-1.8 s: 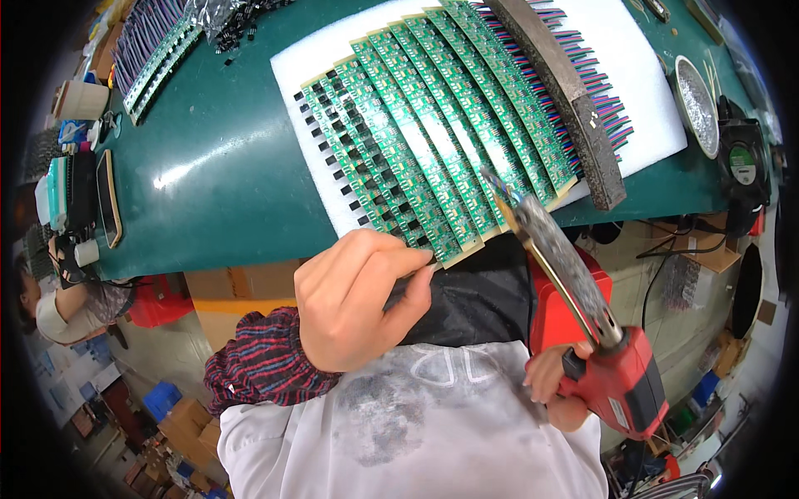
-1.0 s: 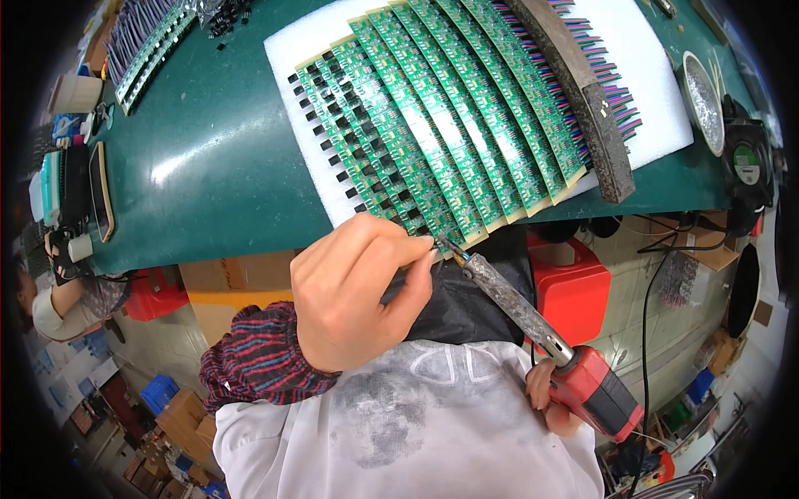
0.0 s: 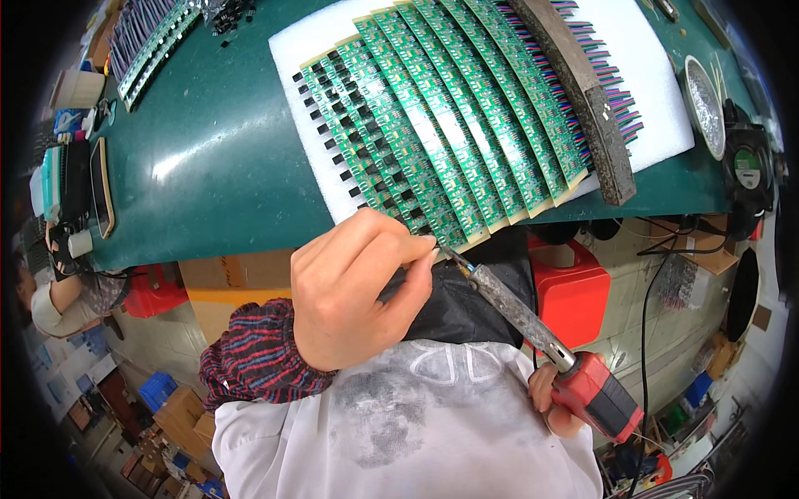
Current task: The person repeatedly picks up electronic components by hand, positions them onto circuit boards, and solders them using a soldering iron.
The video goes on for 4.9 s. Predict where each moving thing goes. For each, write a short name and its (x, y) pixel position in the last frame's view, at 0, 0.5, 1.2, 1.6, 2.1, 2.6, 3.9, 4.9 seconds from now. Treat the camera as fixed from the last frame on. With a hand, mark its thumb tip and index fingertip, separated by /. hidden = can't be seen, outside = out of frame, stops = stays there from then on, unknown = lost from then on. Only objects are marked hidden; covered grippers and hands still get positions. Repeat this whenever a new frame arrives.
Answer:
red soldering gun: (568, 364) (597, 342) (606, 184) (596, 172) (599, 200) (582, 243) (572, 251) (593, 216)
left hand: (416, 252)/(422, 245) (417, 255)/(417, 251) (229, 56)/(221, 53) (311, 68)/(315, 57) (349, 63)/(344, 47) (355, 66)/(342, 45) (354, 64)/(345, 46) (242, 37)/(239, 26)
right hand: (531, 408)/(546, 394) (549, 403)/(555, 369) (611, 321)/(572, 197) (548, 341)/(546, 209) (573, 341)/(581, 220) (587, 350)/(554, 287) (554, 333)/(553, 349) (600, 324)/(577, 242)

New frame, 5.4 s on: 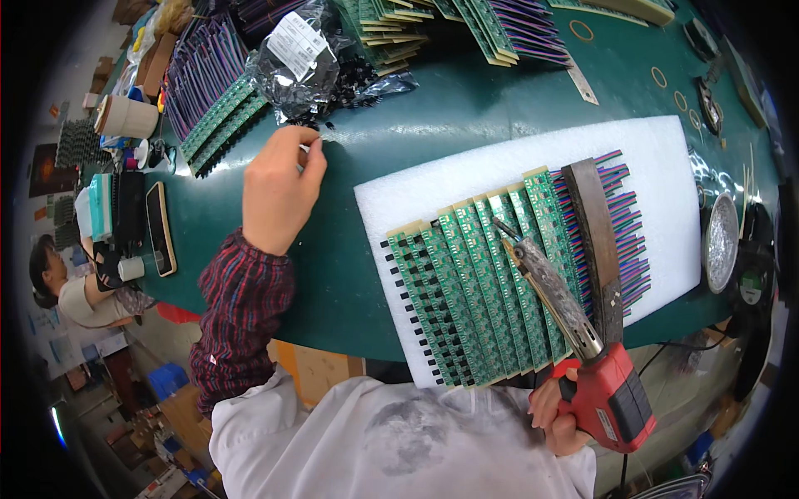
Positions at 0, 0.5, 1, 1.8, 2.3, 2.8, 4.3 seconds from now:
red soldering gun: (591, 352) (591, 353) (585, 359) (560, 362) (566, 371) (560, 368) (586, 355)
small black electronic component: hidden (416, 238) (438, 234) stops
left hand: (316, 147)/(310, 141) (396, 240)/(399, 230) (420, 242)/(430, 239) (414, 247)/(435, 240) (414, 246)/(437, 238) (419, 253)/(435, 237) (368, 217)/(377, 206)
right hand: (570, 432)/(575, 364) (568, 435)/(574, 368) (563, 435)/(565, 369) (542, 419)/(539, 421) (547, 424)/(543, 424) (543, 417)/(540, 412) (565, 441)/(571, 371)

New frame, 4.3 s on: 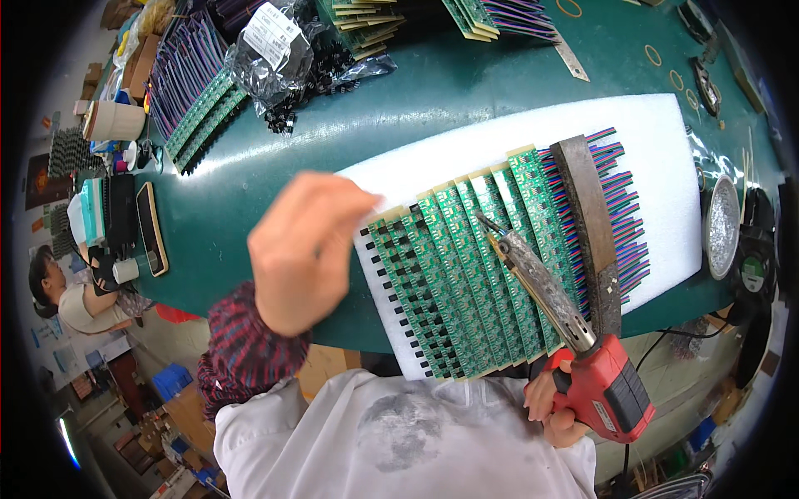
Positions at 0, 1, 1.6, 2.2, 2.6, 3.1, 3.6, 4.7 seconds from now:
red soldering gun: (584, 344) (565, 359) (554, 364) (557, 363) (563, 368) (576, 347) (582, 342) (581, 339)
left hand: (347, 205)/(355, 193) (403, 248)/(421, 240) (404, 250)/(422, 235) (401, 244)/(422, 236) (402, 245)/(423, 237) (393, 242)/(407, 228) (287, 133)/(284, 127) (276, 145)/(276, 136)
right hand: (563, 434)/(569, 361) (535, 429)/(534, 415) (536, 421)/(533, 414) (539, 423)/(534, 416) (544, 426)/(541, 423) (538, 435)/(555, 370) (571, 428)/(565, 351) (566, 428)/(562, 356)

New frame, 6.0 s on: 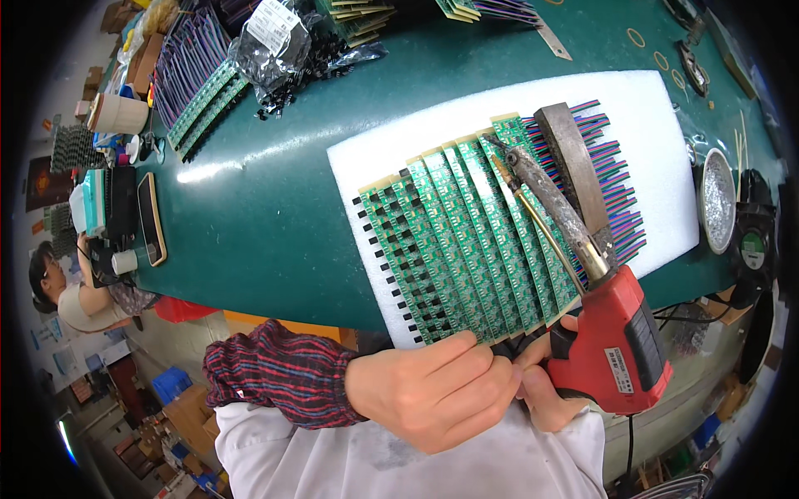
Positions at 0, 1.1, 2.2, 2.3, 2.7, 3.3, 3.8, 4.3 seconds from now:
red soldering gun: (601, 273) (561, 347) (565, 351) (571, 347) (560, 341) (557, 345) (725, 344) (724, 271)
left hand: (485, 385)/(506, 373) (408, 226)/(414, 214) (405, 226)/(414, 216) (406, 226)/(413, 216) (404, 227)/(410, 217) (405, 225)/(411, 219) (395, 224)/(396, 220) (271, 140)/(265, 126)
right hand: (530, 408)/(563, 328) (527, 411)/(546, 400) (548, 415)/(549, 370) (551, 414)/(551, 366) (545, 418)/(548, 367) (535, 411)/(547, 390) (679, 372)/(700, 325) (697, 325)/(701, 294)

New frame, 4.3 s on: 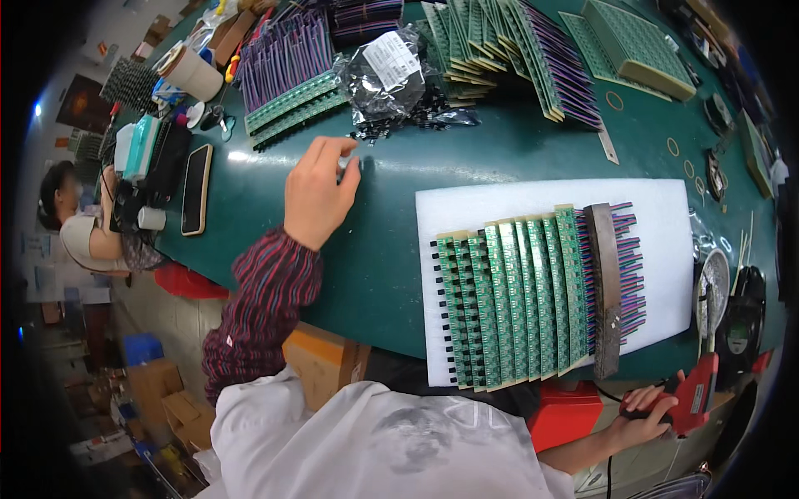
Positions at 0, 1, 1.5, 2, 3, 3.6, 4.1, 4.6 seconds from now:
red soldering gun: (707, 354) (595, 339) (603, 329) (580, 411) (564, 408) (561, 413) (568, 413) (568, 418)
left hand: (354, 163)/(353, 148) (483, 422)/(507, 415) (483, 421)/(509, 408) (462, 288)/(472, 281) stops
right hand: (677, 398)/(684, 373) (532, 437)/(564, 371) (515, 417)/(538, 387) (526, 480)/(531, 451) (533, 452)/(538, 448) (534, 474)/(536, 434) (523, 456)/(531, 450) (538, 485)/(542, 431)

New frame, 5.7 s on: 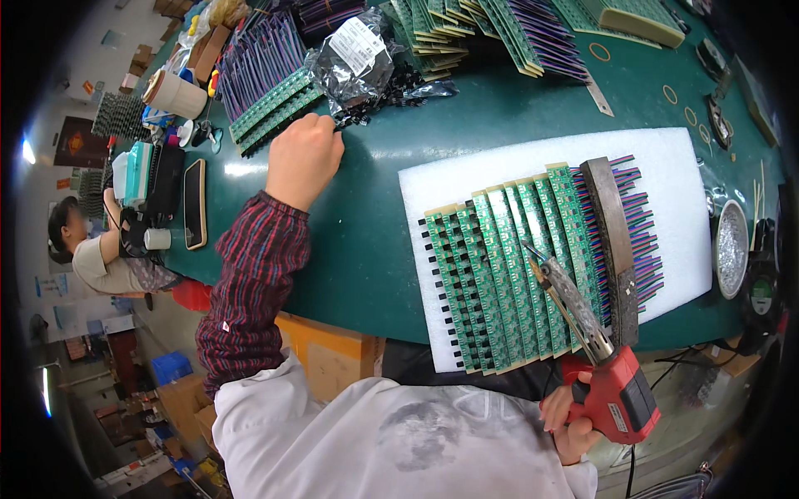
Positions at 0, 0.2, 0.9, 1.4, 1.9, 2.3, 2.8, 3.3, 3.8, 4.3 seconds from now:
red soldering gun: (602, 356) (599, 354) (595, 317) (612, 333) (590, 391) (580, 392) (588, 404) (584, 407) (598, 384) (614, 353)
small black electronic component: hidden hidden hidden hidden (478, 274) (480, 276) (481, 277) (481, 277) (482, 275) (499, 271)
left hand: (335, 136)/(326, 136) (335, 130)/(327, 134) (497, 415)/(528, 398) (472, 355)/(490, 341) (471, 273)/(479, 267) (470, 276)/(477, 267) (472, 275)/(480, 268) (473, 274)/(480, 266) (472, 273)/(478, 267) (323, 130)/(317, 118)
right hand: (587, 432)/(582, 363) (583, 432)/(581, 362) (530, 395)/(544, 375) (540, 400)/(582, 346) (568, 491)/(570, 430) (534, 443)/(550, 444) (544, 451)/(557, 442) (577, 453)/(556, 440) (570, 465)/(578, 395) (594, 427)/(599, 368)

